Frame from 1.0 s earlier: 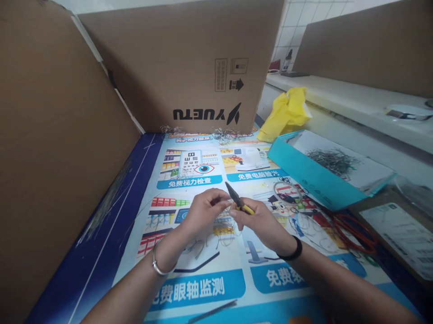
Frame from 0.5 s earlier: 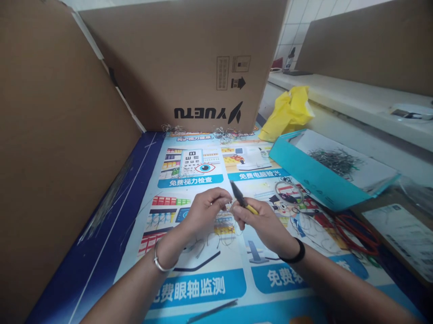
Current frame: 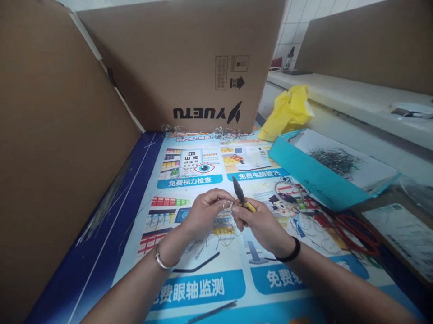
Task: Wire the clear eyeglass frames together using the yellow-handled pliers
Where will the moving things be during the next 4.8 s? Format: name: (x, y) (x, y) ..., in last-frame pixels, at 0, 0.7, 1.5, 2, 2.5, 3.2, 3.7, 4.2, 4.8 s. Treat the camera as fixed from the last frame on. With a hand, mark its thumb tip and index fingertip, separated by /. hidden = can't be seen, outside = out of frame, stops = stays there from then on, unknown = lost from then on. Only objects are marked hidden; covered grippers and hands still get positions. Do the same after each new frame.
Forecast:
yellow-handled pliers: (242, 198) (249, 189) (232, 215) stops
clear eyeglass frame piece with thin wire: (229, 206) (227, 203) (218, 200) stops
left hand: (230, 202)/(233, 202) (226, 198)/(225, 199) (221, 191)/(219, 195) (220, 191)/(218, 196) (219, 190)/(217, 197) (220, 194)/(214, 197) (218, 190)/(214, 194) (220, 192)/(216, 197) (221, 193)/(217, 198)
right hand: (233, 205)/(236, 213) (243, 196)/(240, 199) (236, 213)/(231, 229) (235, 213)/(232, 230) (235, 213)/(233, 230) (234, 217)/(242, 229) (235, 215)/(237, 228) (235, 214)/(235, 229) (236, 212)/(233, 230)

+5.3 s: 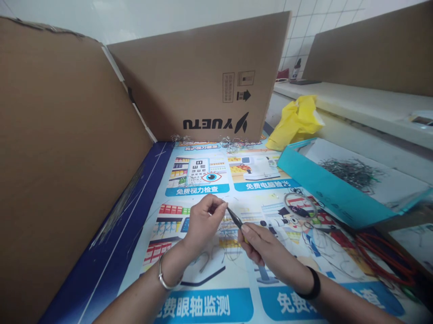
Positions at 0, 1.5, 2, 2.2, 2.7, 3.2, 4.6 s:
yellow-handled pliers: (239, 224) (248, 213) (256, 214) (245, 209) stops
clear eyeglass frame piece with thin wire: (225, 212) (224, 209) (225, 213) (228, 218) (238, 218) (239, 220) (232, 220)
left hand: (226, 204)/(224, 210) (219, 199)/(214, 202) (222, 204)/(219, 207) (224, 209)/(225, 213) (236, 216)/(234, 220) (234, 218)/(235, 223) (223, 215)/(228, 210)
right hand: (241, 224)/(243, 244) (249, 217)/(255, 227) (254, 224)/(260, 216) (252, 221)/(251, 214) (243, 206)/(242, 215) (243, 209)/(243, 219) (245, 219)/(238, 219)

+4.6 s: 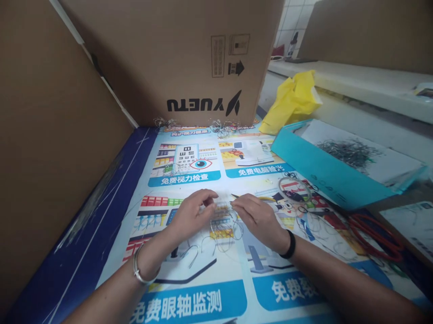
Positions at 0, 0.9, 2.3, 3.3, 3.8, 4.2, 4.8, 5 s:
yellow-handled pliers: (238, 197) (238, 197) (238, 197) (250, 207) (232, 210) stops
left hand: (213, 205)/(219, 198) (214, 211)/(221, 207) (220, 208)/(221, 211) (216, 205)/(216, 212) stops
right hand: (237, 207)/(229, 208) (236, 208)/(229, 208) (247, 213)/(243, 203) (257, 211)/(254, 211) (238, 217)/(243, 214) stops

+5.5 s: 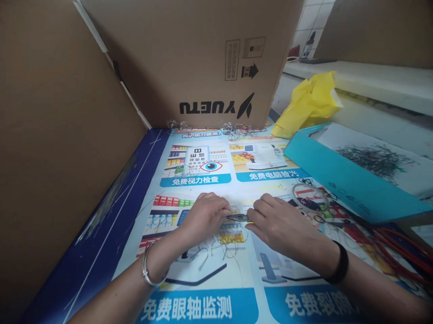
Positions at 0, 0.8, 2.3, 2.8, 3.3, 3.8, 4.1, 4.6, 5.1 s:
right hand: (249, 224)/(255, 223) (249, 223)/(256, 225) (252, 222)/(260, 222) (252, 222)/(259, 225) (252, 222)/(259, 225) (252, 225)/(259, 226) (252, 225)/(258, 226) (253, 221)/(260, 219) (258, 218)/(263, 222)

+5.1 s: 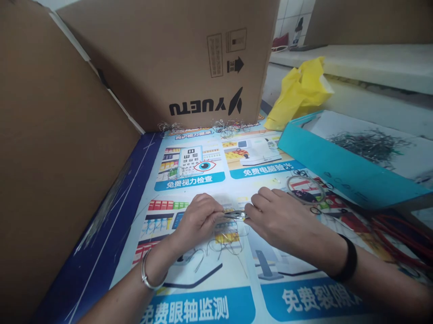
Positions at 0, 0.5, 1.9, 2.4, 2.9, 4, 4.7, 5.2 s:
yellow-handled pliers: (242, 215) (240, 218) (241, 220) (241, 220) (240, 219) (250, 212) hidden hidden
right hand: (250, 215)/(256, 220) (250, 217)/(255, 222) (248, 220)/(254, 223) (247, 221)/(253, 224) (247, 221)/(253, 224) (252, 225)/(248, 212) (239, 221)/(232, 225) (237, 219)/(227, 223)

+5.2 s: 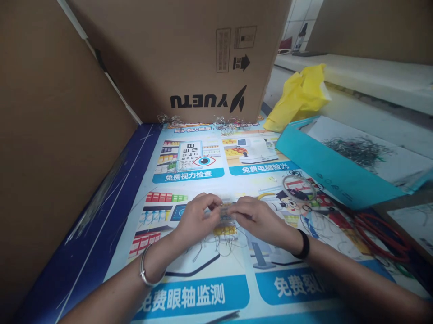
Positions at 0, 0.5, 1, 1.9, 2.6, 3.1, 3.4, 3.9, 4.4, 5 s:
left hand: (217, 208)/(222, 208) (216, 206)/(220, 209) (216, 205)/(218, 209) (216, 208)/(218, 212) (217, 211)/(220, 214) (218, 211)/(221, 213) (219, 211)/(222, 215) (221, 214)/(225, 219) (222, 213)/(225, 220) (220, 209)/(223, 215)
right hand: (236, 213)/(226, 216) (233, 215)/(230, 218) (235, 226)/(234, 218) (239, 219)/(235, 218) (237, 218)/(233, 220) (237, 215)/(233, 216) (236, 214)/(233, 214) (236, 215)/(233, 215) (236, 216)/(233, 218) (242, 222)/(236, 206)

